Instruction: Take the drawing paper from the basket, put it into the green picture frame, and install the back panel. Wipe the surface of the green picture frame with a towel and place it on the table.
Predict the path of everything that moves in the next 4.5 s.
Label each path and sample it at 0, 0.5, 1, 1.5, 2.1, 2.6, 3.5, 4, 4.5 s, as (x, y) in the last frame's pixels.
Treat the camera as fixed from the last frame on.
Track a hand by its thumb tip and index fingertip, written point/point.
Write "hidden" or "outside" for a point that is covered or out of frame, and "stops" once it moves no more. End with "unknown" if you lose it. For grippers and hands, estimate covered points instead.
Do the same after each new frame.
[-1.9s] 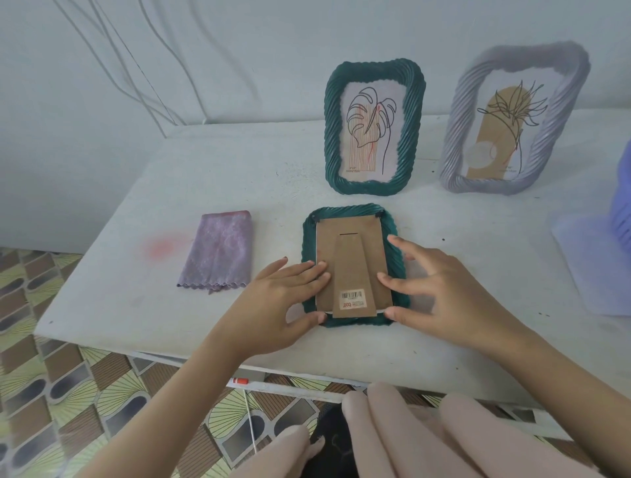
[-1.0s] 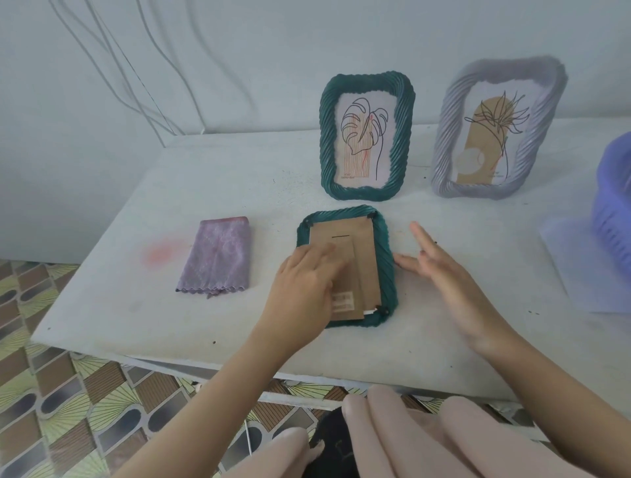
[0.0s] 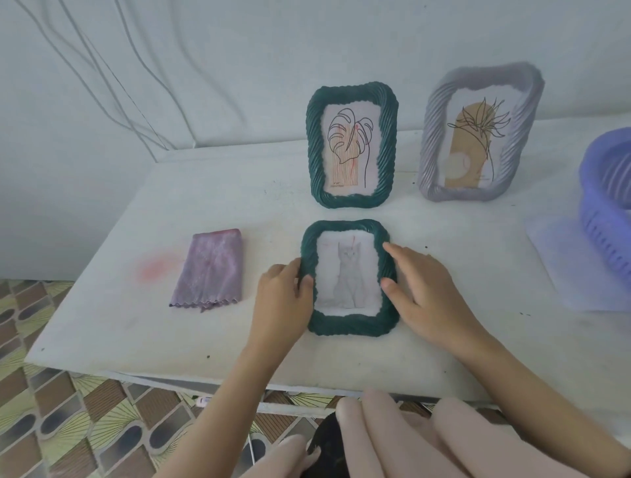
purple folded towel: (209, 269) (204, 266) (227, 278) (308, 260) (359, 271) (337, 257) (338, 292) (344, 253) (358, 320)
left hand: (305, 275)/(305, 260) (236, 259)/(228, 241) (214, 273)/(223, 249) (293, 252)/(294, 227) (335, 329)/(306, 253) stops
right hand: (383, 277)/(383, 243) (359, 328)/(381, 238) (358, 330)/(379, 239) (341, 275)/(354, 214) (354, 274)/(359, 232) (333, 268)/(320, 243) (331, 312)/(318, 287) (332, 258)/(327, 235) (348, 302)/(336, 287)

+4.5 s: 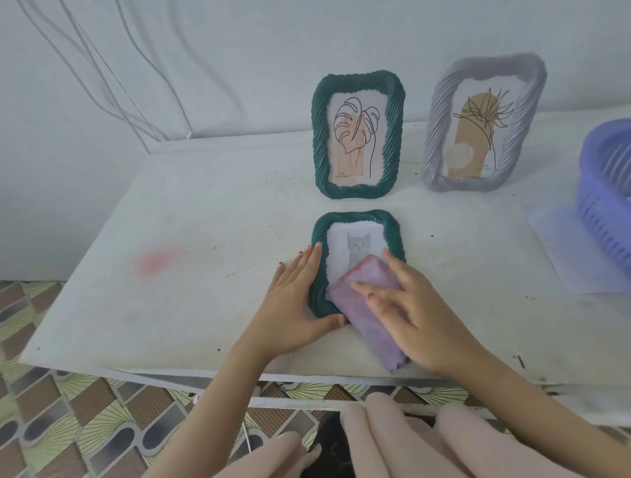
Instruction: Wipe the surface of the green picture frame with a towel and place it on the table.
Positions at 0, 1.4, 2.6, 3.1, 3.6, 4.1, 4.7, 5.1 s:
green picture frame with cat drawing: (357, 266) (358, 268) (320, 237) (258, 168) (221, 128) (232, 135) (238, 144) (239, 143)
purple folded towel: (373, 307) (230, 264) (240, 263) stops
left hand: (349, 315)/(320, 240) (296, 256)/(291, 221) (271, 257)/(274, 205) (211, 194)/(190, 123) (182, 161)/(169, 94) (193, 164)/(193, 102) (201, 169)/(198, 109) (203, 171)/(196, 114)
right hand: (365, 289)/(349, 276) (396, 264)/(384, 229) (360, 226)/(363, 172) (294, 114)/(276, 72) (245, 73)/(228, 49) (246, 83)/(241, 74) (257, 119)/(255, 84) (258, 124)/(261, 81)

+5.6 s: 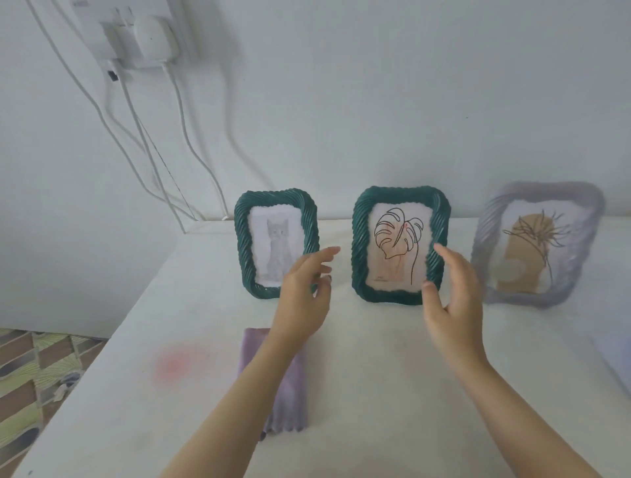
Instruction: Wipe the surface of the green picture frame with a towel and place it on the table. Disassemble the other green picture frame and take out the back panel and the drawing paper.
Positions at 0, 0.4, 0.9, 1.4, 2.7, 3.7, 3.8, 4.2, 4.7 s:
second green picture frame: (399, 245) (402, 254) (424, 297) (417, 351) (431, 396) (426, 393) (427, 393) (432, 398) (436, 401)
brown cardboard back panel: hidden hidden hidden (417, 351) (426, 393) (422, 392) (423, 391) (425, 394) (430, 398)
leaf drawing paper: (398, 246) (401, 255) (430, 318) hidden hidden hidden hidden hidden hidden
left hand: (322, 279)/(339, 247) (349, 297)/(348, 256) (432, 256)/(368, 213) (356, 315)/(370, 282) (422, 425)/(382, 321) (424, 423)/(387, 312) (424, 421)/(387, 311) (423, 422)/(384, 326) outside/(398, 439)
right hand: (429, 279)/(433, 245) (442, 290)/(461, 249) (457, 331)/(455, 294) (483, 348)/(484, 306) (448, 436)/(452, 320) (435, 431)/(441, 319) (434, 424)/(441, 319) (447, 429)/(449, 331) outside/(474, 447)

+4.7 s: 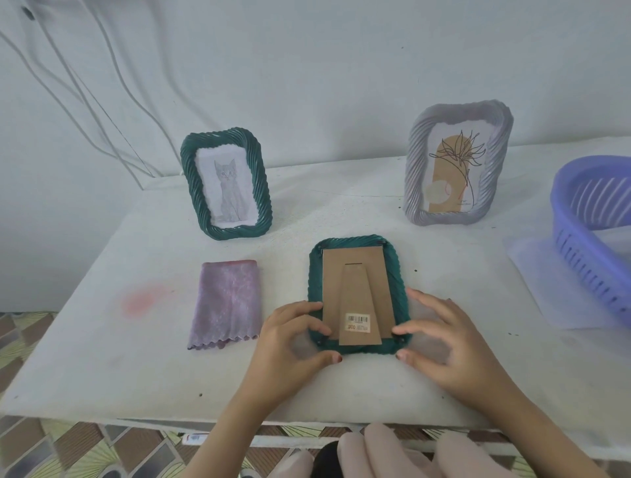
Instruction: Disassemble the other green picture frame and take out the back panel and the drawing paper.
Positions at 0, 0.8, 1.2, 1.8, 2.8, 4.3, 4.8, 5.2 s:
brown cardboard back panel: (357, 295) (356, 296) (358, 297) (358, 297) (359, 295) (441, 292) (474, 309) (474, 309)
left hand: (342, 356)/(332, 331) (342, 354)/(334, 344) (338, 324)/(335, 308) (361, 334)/(334, 261) (363, 336)/(346, 268) (347, 311)/(330, 263) (349, 311)/(327, 262) (352, 311)/(326, 261)
right hand: (397, 351)/(389, 327) (399, 352)/(388, 343) (399, 330)/(380, 304) (385, 277)/(380, 250) (384, 272)/(381, 243) (470, 285)/(454, 271) (386, 285)/(383, 259) (387, 285)/(387, 265)

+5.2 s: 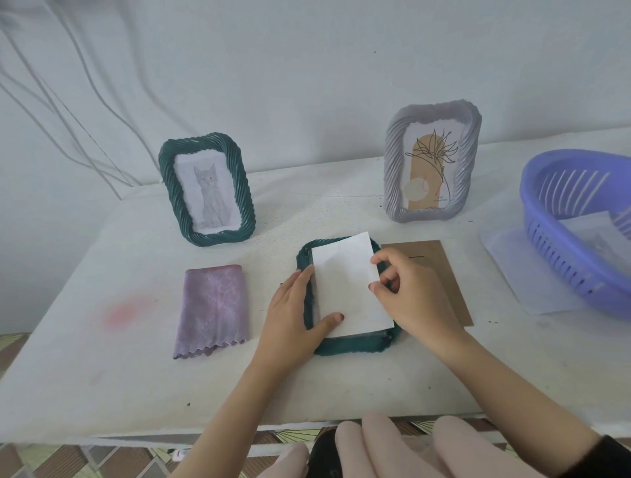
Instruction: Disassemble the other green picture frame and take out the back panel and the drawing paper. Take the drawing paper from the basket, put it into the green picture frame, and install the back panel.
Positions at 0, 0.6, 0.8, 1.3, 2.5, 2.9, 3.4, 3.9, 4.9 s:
leaf drawing paper: (352, 285) (396, 260) (427, 263) (486, 253) (529, 280) stops
grey pencil sketch paper: (599, 239) (599, 239) (599, 239) (599, 239) (599, 239) (612, 252) outside outside (351, 292)
purple plastic basket: (584, 229) (584, 229) (584, 229) outside (587, 234) stops
left hand: (339, 309)/(310, 262) (358, 280)/(363, 252) (390, 274)/(399, 253) (465, 264)/(478, 239) (582, 237)/(567, 199) (602, 252)/(593, 223) (601, 252)/(592, 220) (605, 209)/(614, 190) (318, 277)/(321, 250)
right hand: (372, 281)/(370, 262) (434, 263)/(429, 251) (479, 257)/(472, 249) outside/(613, 275) outside/(626, 248) outside outside outside (378, 281)/(371, 266)

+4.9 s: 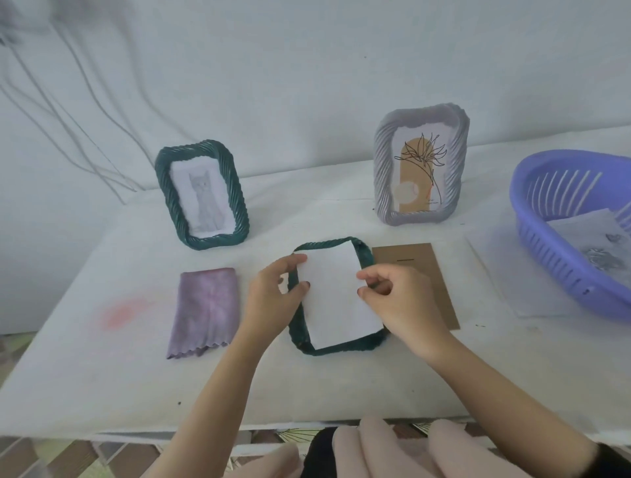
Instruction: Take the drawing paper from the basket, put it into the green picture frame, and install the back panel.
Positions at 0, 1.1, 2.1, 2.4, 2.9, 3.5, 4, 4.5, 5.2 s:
brown cardboard back panel: (422, 278) (422, 278) (414, 282) (423, 286) (410, 264) (341, 282) (333, 290) stops
left hand: (306, 280)/(308, 254) (317, 294)/(296, 263) (339, 338)/(301, 259) (339, 338)/(305, 259) (330, 344)/(297, 262) (330, 351)/(296, 260) (330, 350)/(297, 266) (329, 350)/(299, 266) (297, 318)/(301, 275)
right hand: (363, 284)/(356, 270) (347, 288)/(349, 264) (411, 288)/(444, 247) (414, 288)/(441, 245) (432, 249)/(424, 223) (372, 279)/(363, 258) (362, 281)/(354, 258) (364, 277)/(360, 262) (363, 283)/(360, 262)

